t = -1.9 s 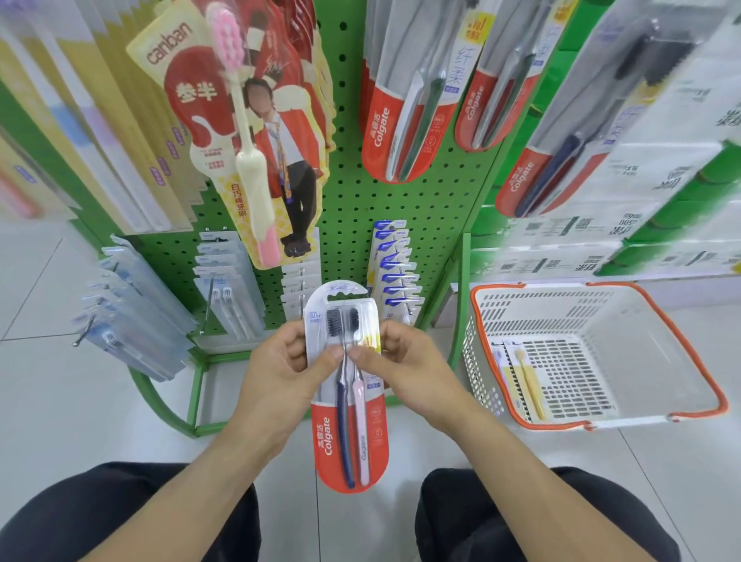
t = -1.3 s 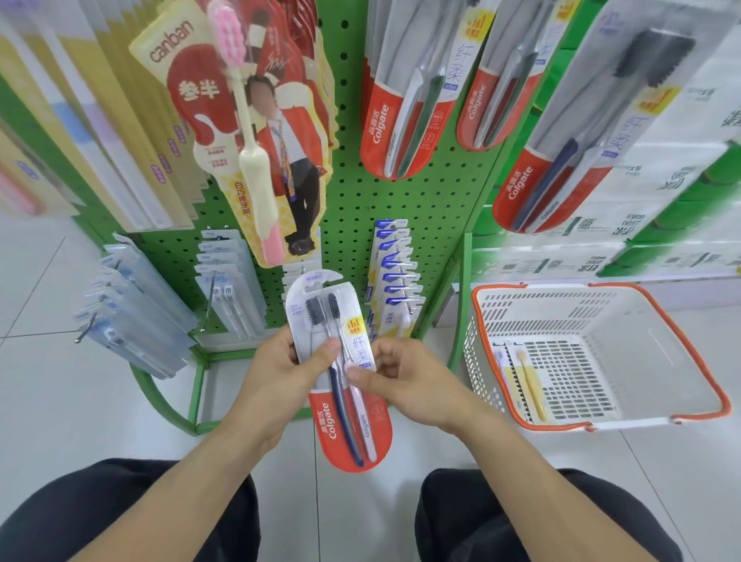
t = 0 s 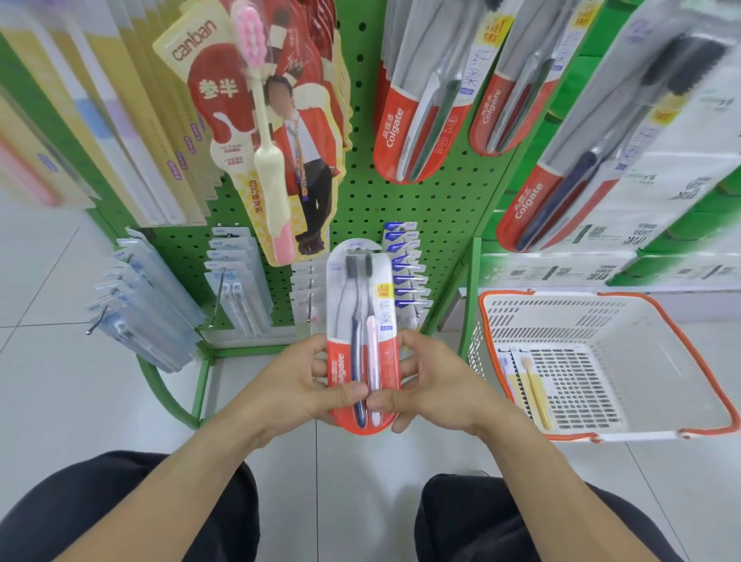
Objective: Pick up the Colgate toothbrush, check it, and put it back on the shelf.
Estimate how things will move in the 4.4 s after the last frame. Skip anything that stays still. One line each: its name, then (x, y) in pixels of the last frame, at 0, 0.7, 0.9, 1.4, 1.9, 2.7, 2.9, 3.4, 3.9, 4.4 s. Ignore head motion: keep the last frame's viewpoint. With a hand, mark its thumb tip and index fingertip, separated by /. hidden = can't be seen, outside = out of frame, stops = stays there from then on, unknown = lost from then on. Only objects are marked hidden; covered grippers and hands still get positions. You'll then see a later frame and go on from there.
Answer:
Colgate twin pack with navy and pink toothbrushes: (362, 338) (369, 305) (361, 299) (364, 330) (364, 324) (356, 366) (360, 383) (361, 424) (365, 444) (351, 393)
left hand: (369, 393)/(363, 353) (361, 381)/(344, 319) (362, 355)/(367, 312) (352, 373)/(363, 360) (354, 386)/(365, 354) (357, 374)/(354, 347) (359, 388)/(362, 369) (358, 399)/(364, 386) (369, 404)/(375, 409) (379, 377)/(363, 315)
right hand: (366, 404)/(373, 355) (373, 383)/(365, 357) (346, 388)/(348, 364) (342, 413)/(372, 374) (355, 381)/(402, 354) (360, 374)/(366, 355) (369, 365)/(373, 348) (367, 355)/(375, 374) (379, 329)/(390, 356) (405, 317)/(396, 343)

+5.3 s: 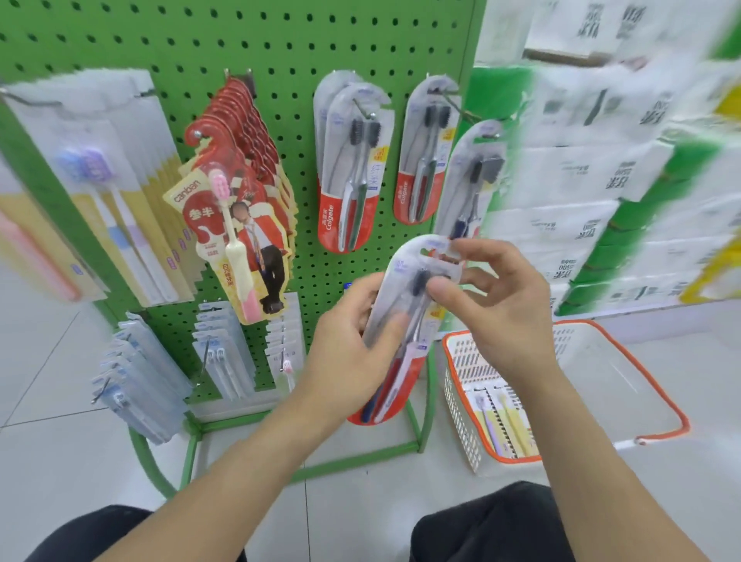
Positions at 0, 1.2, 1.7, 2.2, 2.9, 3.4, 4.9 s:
Colgate twin pack with navy and pink toothbrushes: (404, 330) (471, 225) (466, 203) (472, 204) (447, 210) stops
Colgate twin pack with white and green toothbrushes: (425, 153) (425, 153) (425, 153) (436, 138) (381, 236) (329, 470) (329, 462)
left hand: (403, 310)/(411, 276) (464, 197)/(450, 159) (451, 182)/(447, 137) (450, 186)/(456, 115) (366, 227)/(340, 185) (313, 380)/(318, 386) (296, 377)/(307, 374)
right hand: (434, 283)/(454, 252) (492, 160)/(511, 124) (489, 54)/(473, 52) (449, 100)/(442, 97) (387, 155)/(371, 151) (325, 364)/(320, 361) (318, 383)/(311, 363)

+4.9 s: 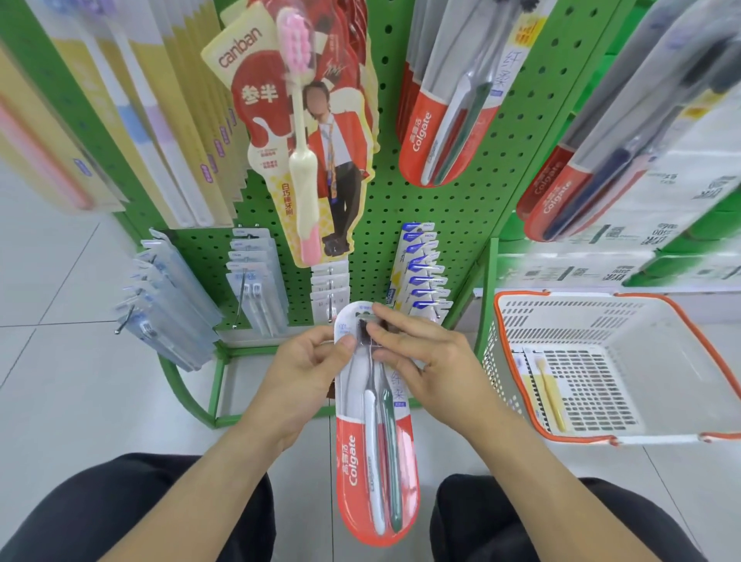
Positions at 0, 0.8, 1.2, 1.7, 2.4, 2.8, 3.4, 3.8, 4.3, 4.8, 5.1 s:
Colgate twin pack with white and green toothbrushes: (374, 426) (362, 425) (378, 384) (377, 362) (385, 334) (395, 321) (383, 304) (390, 318) (401, 354) (385, 388) (394, 427)
left hand: (354, 338)/(365, 335) (348, 327)/(353, 352) (356, 355)/(363, 336) (357, 337)/(360, 345) (365, 362)/(370, 362) (374, 370)/(351, 327) (384, 360)/(385, 343) (360, 357)/(390, 363) (391, 401)/(378, 392) (381, 389)/(365, 365) (393, 387)/(394, 385)
right hand: (379, 347)/(371, 322) (359, 367)/(365, 324) (371, 357)/(386, 323) (384, 364)/(385, 360) (391, 391)/(382, 358) (392, 379)/(398, 351) (391, 346)/(383, 336) (381, 381)/(410, 301) (403, 345)/(428, 302) (387, 370)/(387, 357) (406, 325)/(426, 342)

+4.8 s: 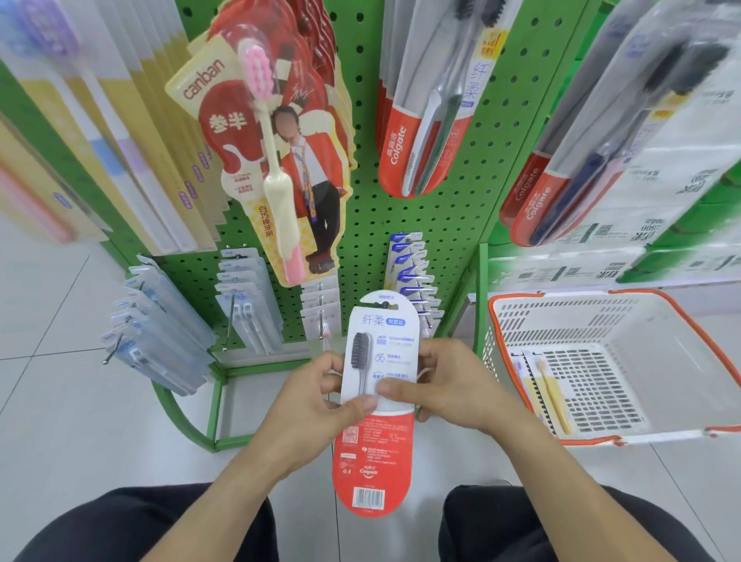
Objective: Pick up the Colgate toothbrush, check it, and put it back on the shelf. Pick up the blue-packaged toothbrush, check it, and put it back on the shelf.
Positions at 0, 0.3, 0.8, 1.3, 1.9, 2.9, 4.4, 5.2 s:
Colgate twin pack with white and green toothbrushes: (377, 403) (389, 444) (375, 385) (427, 355) (672, 161) (590, 93) hidden hidden
single toothbrush in light blue pack: (146, 366) (146, 366) (146, 366) (146, 366) (146, 366) (146, 366) (146, 366) (125, 390)
left hand: (375, 404)/(358, 381) (386, 402)/(388, 399) (397, 423)/(373, 346) (410, 382)/(421, 390) (641, 214)/(618, 78) (583, 161)/(544, 54) (162, 395)/(147, 402) (95, 370)/(101, 367)
right hand: (380, 384)/(379, 371) (397, 338)/(418, 354) (413, 320)/(429, 357) (487, 289)/(485, 313) outside (635, 64)/(646, 65) (215, 421)/(208, 406) (175, 369)/(176, 340)

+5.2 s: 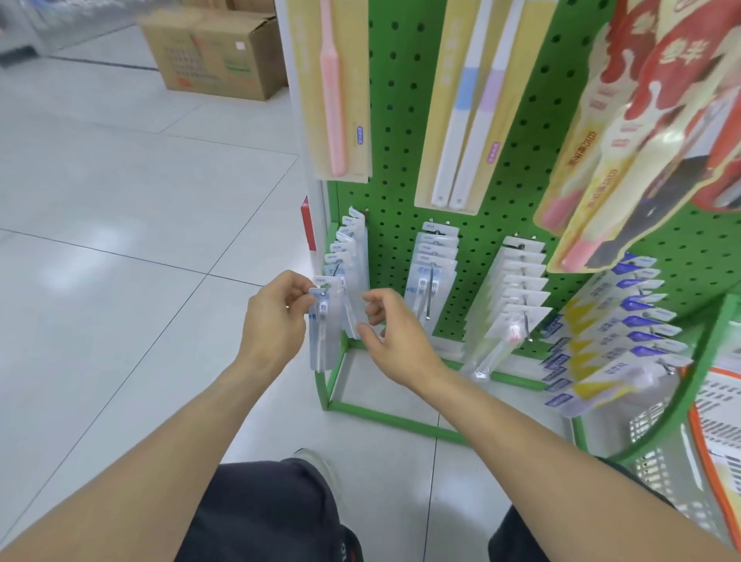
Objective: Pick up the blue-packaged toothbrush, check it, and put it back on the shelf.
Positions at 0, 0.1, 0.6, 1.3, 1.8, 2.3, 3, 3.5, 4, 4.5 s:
single toothbrush in light blue pack: (324, 326) (322, 334) (337, 372) (464, 509) (422, 495) (442, 485) (391, 453) (388, 417) (388, 387) (386, 367)
left hand: (303, 299)/(312, 298) (301, 303)/(310, 302) (332, 326)/(340, 325) (433, 412)/(409, 402) (378, 385)/(377, 379) (398, 389)/(401, 407) (389, 396)/(404, 400) (380, 374)/(391, 362) (390, 378)/(387, 360) (391, 379)/(371, 351)
right hand: (360, 322)/(365, 295) (367, 328)/(370, 301) (377, 367)/(376, 335) (425, 355)/(409, 380) (377, 392)/(372, 382) (404, 413)/(412, 411) (401, 405)/(400, 375) (380, 420)/(385, 398) (376, 457)/(374, 440) (385, 465)/(385, 452)

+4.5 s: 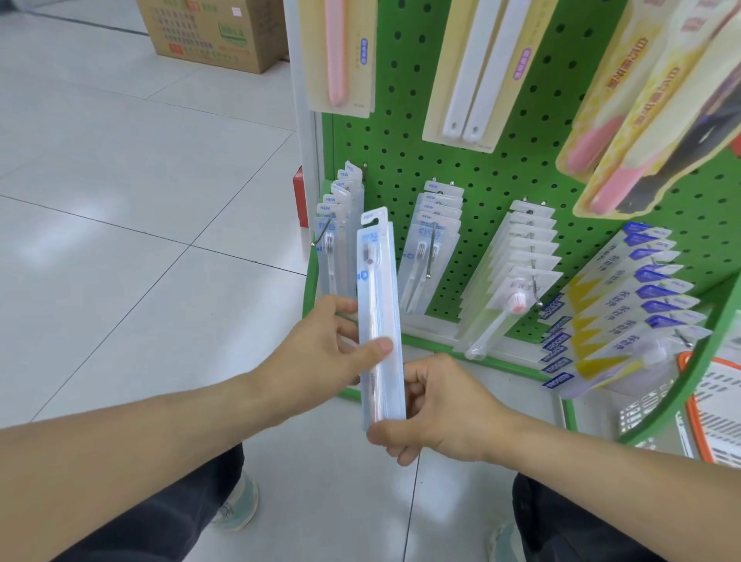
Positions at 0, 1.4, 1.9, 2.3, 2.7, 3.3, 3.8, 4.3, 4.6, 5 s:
single toothbrush in light blue pack: (381, 324) (391, 310) (405, 376) (389, 400) (370, 397) (329, 310) (311, 323) (315, 312) (304, 313) (310, 294)
left hand: (385, 341)/(364, 311) (386, 362)/(399, 344) (398, 413)/(412, 394) (398, 400)/(412, 372) (380, 407)/(380, 359) (317, 324)/(301, 335) (329, 280)/(329, 271) (327, 274)/(338, 262) (315, 270)/(311, 258) (318, 264)/(311, 260)
right hand: (375, 434)/(375, 420) (381, 411)/(386, 401) (402, 364)/(409, 342) (395, 340)/(412, 348) (419, 315)/(430, 320) (368, 299)/(367, 298) (332, 231)/(338, 268) (325, 234)/(323, 250) (320, 235)/(323, 254) (347, 212)/(349, 196)

